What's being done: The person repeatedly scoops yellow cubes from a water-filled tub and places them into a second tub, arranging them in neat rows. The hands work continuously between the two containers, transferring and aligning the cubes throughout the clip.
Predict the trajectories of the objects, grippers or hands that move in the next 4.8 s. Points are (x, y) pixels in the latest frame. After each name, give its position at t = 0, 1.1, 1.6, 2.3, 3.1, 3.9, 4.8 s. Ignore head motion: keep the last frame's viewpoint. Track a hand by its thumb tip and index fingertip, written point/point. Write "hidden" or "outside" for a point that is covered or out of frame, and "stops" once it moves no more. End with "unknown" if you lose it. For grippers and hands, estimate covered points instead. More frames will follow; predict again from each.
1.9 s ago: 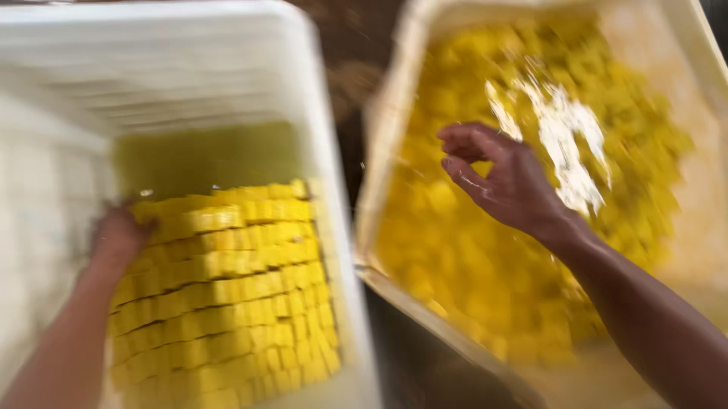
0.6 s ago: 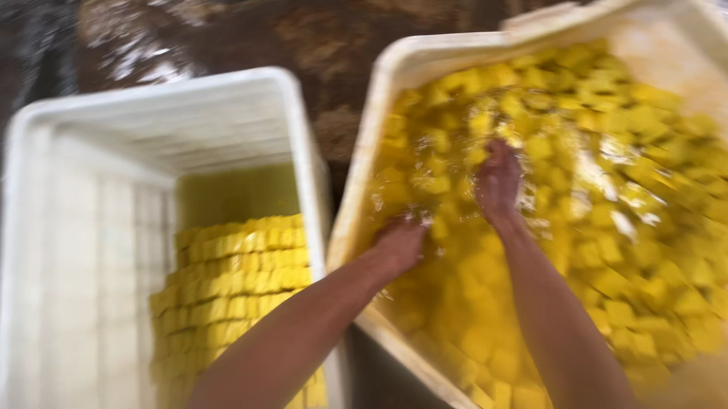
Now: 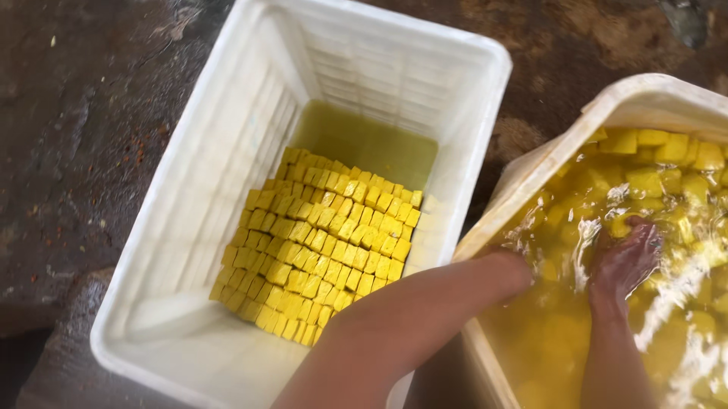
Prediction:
bunch of yellow cubes: (621, 226) (411, 178) (297, 152) (304, 174) (307, 168) hidden hidden
yellow cube: hidden (365, 242) (154, 262) (115, 310) (129, 275) (412, 229) hidden
left hand: (537, 307)/(514, 275) (391, 216)/(409, 221) (151, 236)/(171, 225) (108, 284)/(122, 271) (121, 254)/(135, 242) (410, 243)/(412, 223) (356, 243)/(356, 229)
right hand: (636, 231)/(630, 222) (403, 209)/(439, 153) (295, 172)/(298, 140) (310, 189)/(299, 170) (291, 178)/(301, 164) (678, 406)/(680, 406) (512, 358)/(508, 320)

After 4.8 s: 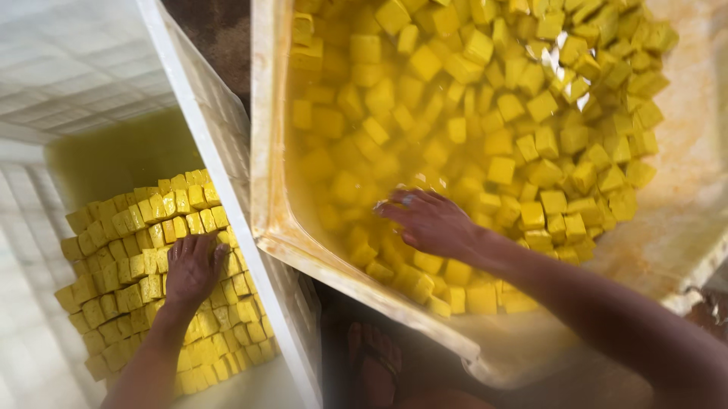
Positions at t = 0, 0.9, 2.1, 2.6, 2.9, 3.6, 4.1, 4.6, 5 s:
bunch of yellow cubes: hidden (483, 173) (548, 114) (576, 112) (570, 132) (527, 161) (552, 108) (145, 157) (231, 160)
small bunch of yellow cubes: hidden hidden (363, 257) (372, 253) (370, 248) (396, 180) outside (113, 170) (173, 159)
left hand: (223, 245)/(214, 233) (353, 272)/(359, 245) (353, 263)/(361, 244) (369, 263)/(363, 246) (366, 265)/(369, 249) (388, 187)/(388, 157) (22, 130)/(21, 106) (153, 160)/(130, 147) (221, 159)/(201, 137)
right hand: (406, 235)/(384, 207) (475, 188)/(470, 160) (523, 131)/(550, 105) (556, 121)/(595, 97) (557, 150)/(579, 121) (532, 195)/(532, 160) (533, 136)/(558, 75) (196, 169)/(148, 144) (247, 150)/(222, 155)

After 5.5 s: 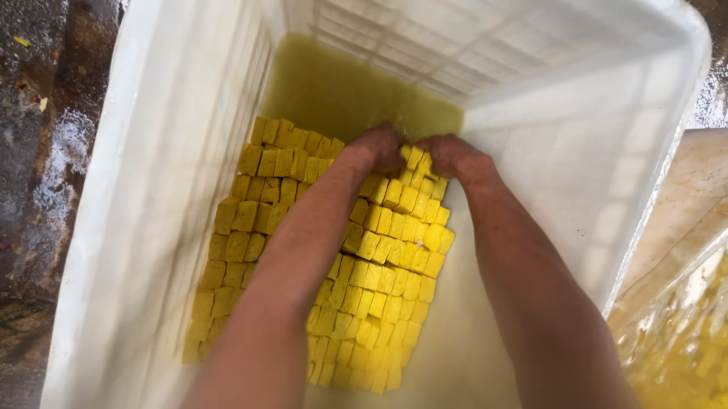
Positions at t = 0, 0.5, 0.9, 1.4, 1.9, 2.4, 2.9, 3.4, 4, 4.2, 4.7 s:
bunch of yellow cubes: (422, 161) (447, 169) stops
bunch of yellow cubes: hidden hidden hidden hidden hidden (685, 219) (664, 224) (651, 211) (569, 201) (565, 207) outside
small bunch of yellow cubes: hidden hidden hidden hidden hidden hidden (461, 281) (488, 291) (524, 304) (537, 309) (385, 70)
left hand: (407, 163)/(413, 145) (411, 155)/(403, 119) (437, 163)/(442, 136) (476, 263)/(468, 256) (455, 251)/(445, 237) (456, 280)/(443, 251) (462, 299)/(452, 266) (468, 300)/(467, 259) (468, 300)/(468, 273) (539, 334)/(535, 294) (406, 79)/(398, 54)
right hand: (429, 172)/(408, 148) (413, 146)/(407, 102) (648, 334)/(647, 319) (519, 351)/(526, 327) (550, 283)/(552, 261) (661, 219)/(704, 218) (645, 219)/(690, 212) (640, 208)/(677, 201) (555, 223)/(567, 189) (566, 224)/(575, 185) outside

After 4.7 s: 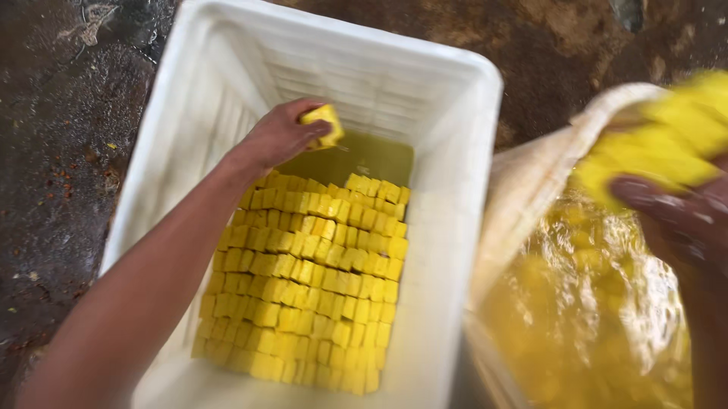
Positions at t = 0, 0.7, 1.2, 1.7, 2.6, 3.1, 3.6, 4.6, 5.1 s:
bunch of yellow cubes: (660, 142) (331, 175) (319, 167) hidden hidden hidden hidden hidden hidden
small bunch of yellow cubes: (322, 126) (310, 156) (314, 165) hidden hidden hidden hidden hidden hidden
bunch of yellow cubes: hidden hidden hidden hidden hidden hidden hidden (547, 263) (502, 267)
left hand: (334, 129)/(333, 115) (322, 165)/(310, 144) (322, 163)/(319, 152) (320, 169)/(319, 145) (497, 274)/(526, 262) (463, 272)/(473, 257) (516, 291)/(527, 262) (533, 244)/(551, 237) (455, 216)/(481, 215)
right hand: (602, 184)/(661, 117) (336, 183)/(314, 165) (311, 165)/(316, 149) (317, 165)/(320, 135) (489, 338)/(493, 309) (506, 332)/(510, 312) (587, 256)/(596, 221) (543, 293)/(573, 264) (486, 302)/(510, 252)

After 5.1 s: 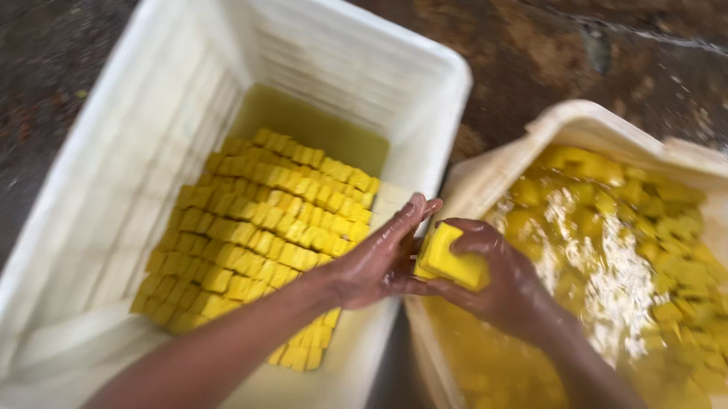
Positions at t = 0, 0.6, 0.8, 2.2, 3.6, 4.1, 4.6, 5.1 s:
bunch of yellow cubes: (452, 258) (224, 100) (225, 116) (240, 131) (253, 136) stops
left hand: (413, 196)/(440, 208) (183, 109)/(142, 61) (186, 108)/(138, 56) (186, 118)/(127, 57) (324, 189)/(329, 158) (325, 201)/(328, 181) (334, 218)/(331, 201) (444, 212)/(456, 185)
right hand: (433, 288)/(459, 242) (224, 119)/(233, 87) (232, 131)/(229, 104) (235, 133)/(245, 122) (334, 145)/(339, 121) (528, 293)/(540, 273) (500, 331)/(506, 311) (618, 311)/(642, 324)

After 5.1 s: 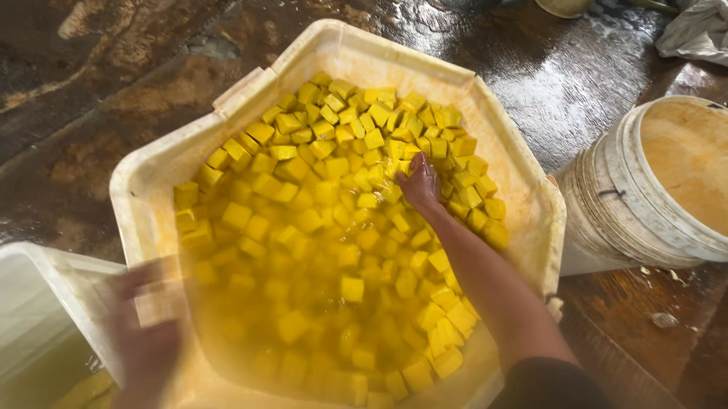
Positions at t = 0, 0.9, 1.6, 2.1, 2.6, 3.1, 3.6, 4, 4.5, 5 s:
bunch of yellow cubes: (405, 167) (378, 139) (325, 190) (316, 187) (332, 155) (84, 189) (122, 384) (179, 373) (174, 370) (172, 377)
small bunch of yellow cubes: hidden (346, 290) hidden hidden (319, 213) (95, 291) (72, 401) (156, 385) (169, 387) (171, 396)
left hand: (192, 300)/(173, 277) (344, 296)/(344, 279) (332, 267)/(320, 244) (347, 255)/(330, 234) (333, 217)/(315, 203) (68, 303)/(106, 272) (85, 387)/(72, 384) (169, 387)/(150, 376) (175, 400)/(171, 378) (170, 408)/(159, 381)
right hand: (396, 172)/(415, 160) (366, 148)/(379, 124) (330, 201)/(325, 178) (325, 201)/(296, 185) (319, 161)/(325, 145) (76, 184)/(75, 182) (152, 400)/(94, 382) (202, 371)/(165, 385) (190, 378)/(164, 372) (182, 398)/(163, 378)

